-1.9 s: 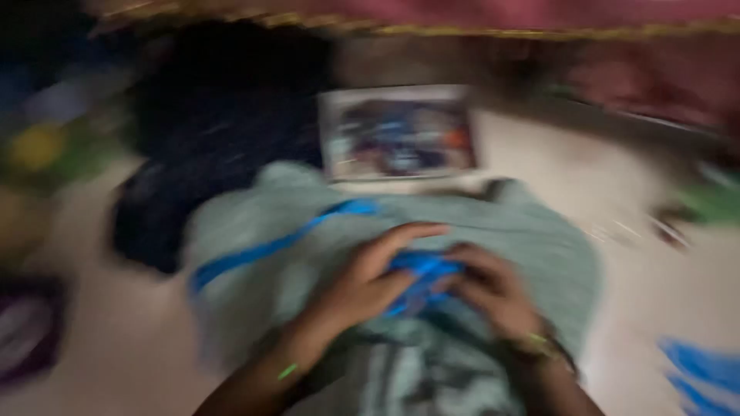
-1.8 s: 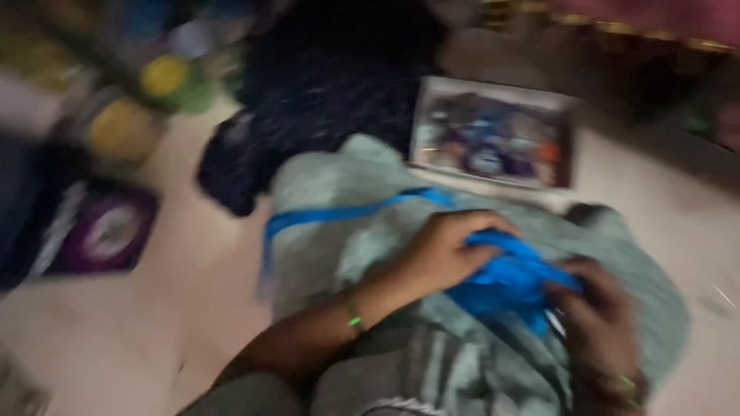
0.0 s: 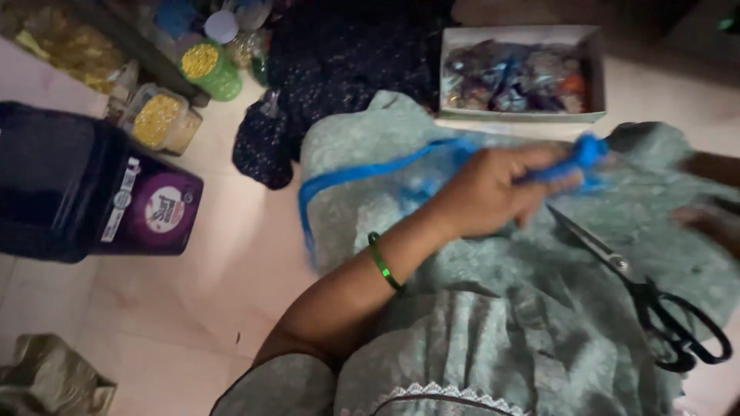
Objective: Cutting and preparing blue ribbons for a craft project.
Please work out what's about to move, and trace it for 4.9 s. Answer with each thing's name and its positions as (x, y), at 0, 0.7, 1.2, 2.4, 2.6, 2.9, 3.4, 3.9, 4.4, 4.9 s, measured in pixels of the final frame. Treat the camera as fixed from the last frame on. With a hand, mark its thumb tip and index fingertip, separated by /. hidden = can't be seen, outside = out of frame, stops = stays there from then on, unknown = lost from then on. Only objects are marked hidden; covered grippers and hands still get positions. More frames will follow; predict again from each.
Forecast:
thick bundle of blue silk thread: (561, 170) (564, 164) (561, 206) (537, 180) (551, 191) (535, 212) (607, 201) (590, 246) (461, 154) (562, 225)
left hand: (566, 175)/(579, 161) (490, 127)/(520, 147) (530, 175)/(556, 178) (512, 159)/(547, 147) (518, 194)/(535, 170) (533, 206)/(534, 179) (532, 165)/(530, 171) (581, 241)/(566, 229) (456, 132)/(459, 131) (516, 186)/(515, 189)

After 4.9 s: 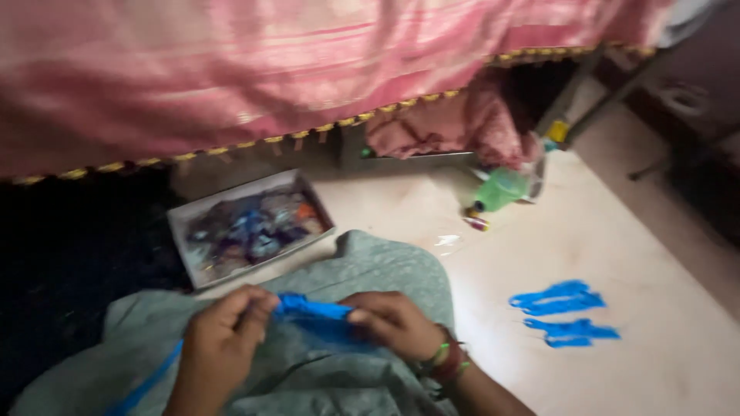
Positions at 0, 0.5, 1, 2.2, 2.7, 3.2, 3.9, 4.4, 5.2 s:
thick bundle of blue silk thread: (314, 314) (250, 299) (275, 294) (291, 277) (285, 275) (287, 277) (282, 284) (283, 295) (288, 287)
left hand: (268, 304)/(272, 306) (205, 284)/(215, 285) (263, 271)/(274, 277) (277, 266)/(267, 260) (276, 264)/(268, 257) (275, 260)/(266, 259) (274, 270)/(268, 270) (284, 284)/(280, 272) (274, 280)/(265, 272)
right hand: (354, 319)/(340, 313) (411, 255)/(412, 240) (302, 275)/(286, 264) (315, 260)/(311, 251) (303, 271)/(301, 257) (306, 275)/(309, 264) (295, 277)/(290, 263) (294, 289)/(287, 276) (311, 284)/(307, 272)

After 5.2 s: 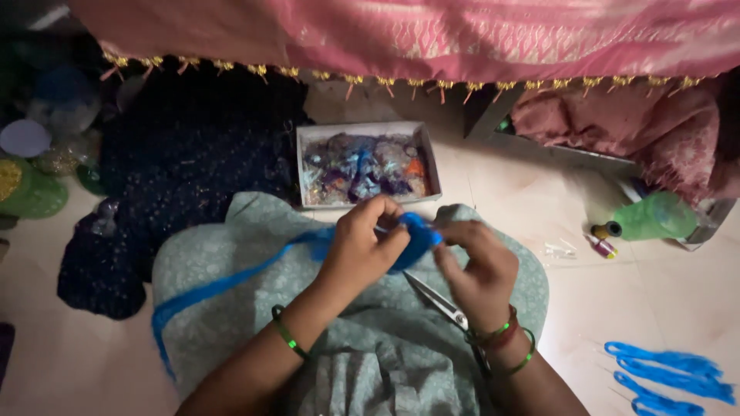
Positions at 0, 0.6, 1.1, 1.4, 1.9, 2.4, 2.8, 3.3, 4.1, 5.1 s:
thick bundle of blue silk thread: (415, 239) (419, 236) (422, 235) (432, 242) (400, 256) (421, 244) (440, 235) (417, 249) (557, 229) (480, 301)
left hand: (403, 227)/(398, 216) (404, 225)/(397, 218) (403, 226)/(403, 218) (409, 240)/(402, 230) (401, 253)/(396, 240) (387, 245)/(382, 254) (390, 220)/(396, 222) (416, 240)/(413, 239) (398, 248)/(405, 204) (476, 312)/(463, 311)
right hand: (439, 245)/(442, 233) (462, 228)/(464, 220) (515, 220)/(517, 194) (580, 221)/(617, 166) (427, 262)/(420, 243) (581, 225)/(570, 211) (549, 242)/(545, 239) (445, 260)/(455, 200) (551, 246)/(540, 244) (526, 377)/(537, 358)

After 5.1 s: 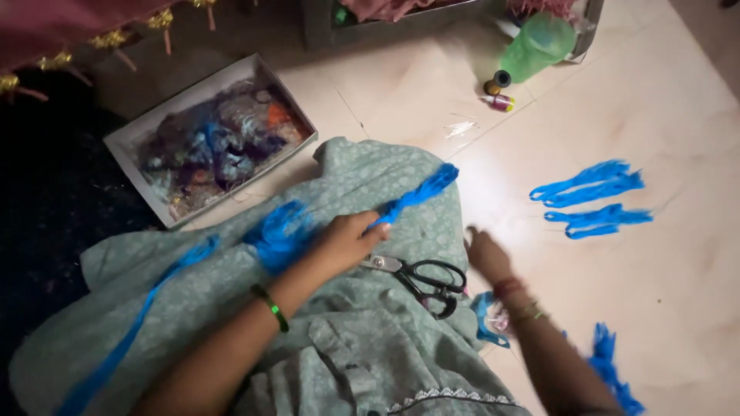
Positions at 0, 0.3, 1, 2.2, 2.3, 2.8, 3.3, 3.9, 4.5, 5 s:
thick bundle of blue silk thread: (387, 215) (402, 216) (380, 193) (376, 221) (379, 217) (369, 229) (371, 235) (366, 236) (355, 243) (349, 257)
pink plastic comb: hidden (482, 208) (425, 156) (433, 144) (435, 137) (395, 166) (428, 124) (400, 160) (395, 146) (416, 155)
left hand: (386, 229)/(377, 231) (398, 231)/(392, 230) (375, 198)/(365, 189) (365, 235)/(361, 238) (370, 237)/(364, 241) (358, 255)/(356, 246) (352, 255)/(353, 251) (347, 267)/(343, 268) (337, 276)/(336, 273) (320, 284)/(322, 278)
right hand: (468, 243)/(472, 222) (478, 238)/(478, 236) (450, 175)/(453, 172) (449, 174)/(452, 173) (444, 172)/(447, 173) (466, 183)/(464, 177) (442, 171)/(449, 170) (472, 179)/(470, 177) (460, 179)/(456, 169) (473, 175)/(472, 170)

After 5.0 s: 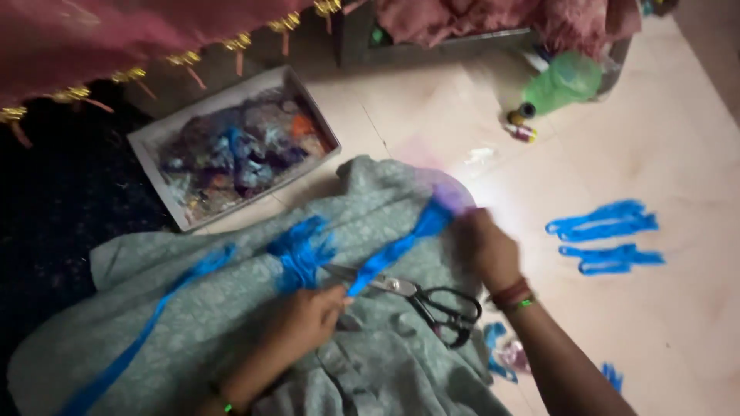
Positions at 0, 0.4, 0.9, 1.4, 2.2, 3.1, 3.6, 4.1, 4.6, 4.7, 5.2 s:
thick bundle of blue silk thread: (364, 277) (357, 267) (360, 260) (367, 270) (364, 271) (358, 272) (361, 275) (354, 258) (347, 249) (351, 246) (362, 245)
pink plastic comb: (437, 183) (456, 161) (400, 211) (429, 189) (432, 182) (401, 191) (419, 197) (511, 173) (499, 239) stops
left hand: (333, 303)/(336, 296) (332, 295)/(332, 292) (334, 292)/(336, 288) (340, 297)/(342, 292) (336, 297)/(336, 294) (336, 299)/(333, 296) (333, 296)/(330, 292) (315, 281)/(314, 279) (343, 277)/(322, 223) (359, 263)/(346, 228) (385, 225)/(380, 224)
right hand: (493, 207)/(492, 202) (475, 226)/(470, 220) (470, 233)/(471, 224) (474, 223)/(475, 219) (474, 215)/(478, 210) (453, 228)/(449, 217) (477, 219)/(474, 217) (496, 227)/(492, 218) (492, 264)/(503, 247) (467, 287)/(464, 271) (437, 351)/(420, 318)

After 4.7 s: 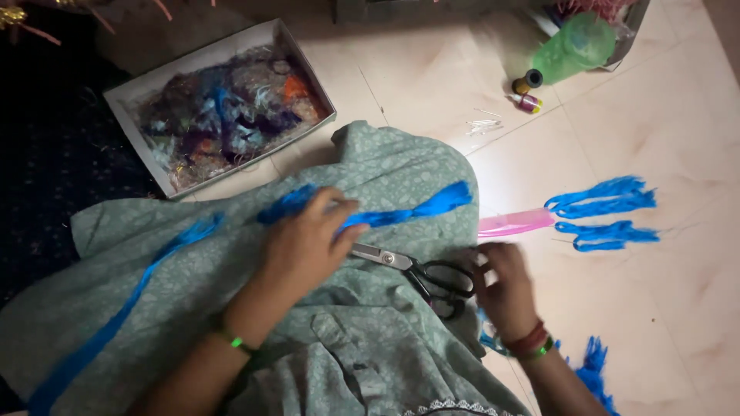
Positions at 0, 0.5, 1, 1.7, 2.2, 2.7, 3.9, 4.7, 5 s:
thick bundle of blue silk thread: (361, 218) (370, 219) (329, 210) (320, 202) (319, 203) (319, 205) (319, 207) (296, 214) (340, 244)
black-handled tailor scissors: (399, 261) (402, 265) (438, 271) (407, 250) (407, 252) (407, 255) (412, 259) (403, 245) hidden
left hand: (369, 236)/(356, 201) (395, 200)/(390, 198) (333, 185)/(346, 170) (320, 173)/(330, 161) (320, 174)/(331, 162) (319, 175)/(329, 162) (317, 178)/(327, 164) (320, 198)/(310, 192) (356, 242)/(356, 228)
right hand: (474, 265)/(472, 249) (442, 327)/(427, 294) (465, 311)/(464, 283) (429, 324)/(433, 309) (429, 326)/(436, 312) (427, 328)/(437, 316) (431, 330)/(438, 315) (445, 275)/(444, 254) (378, 245)/(373, 215)

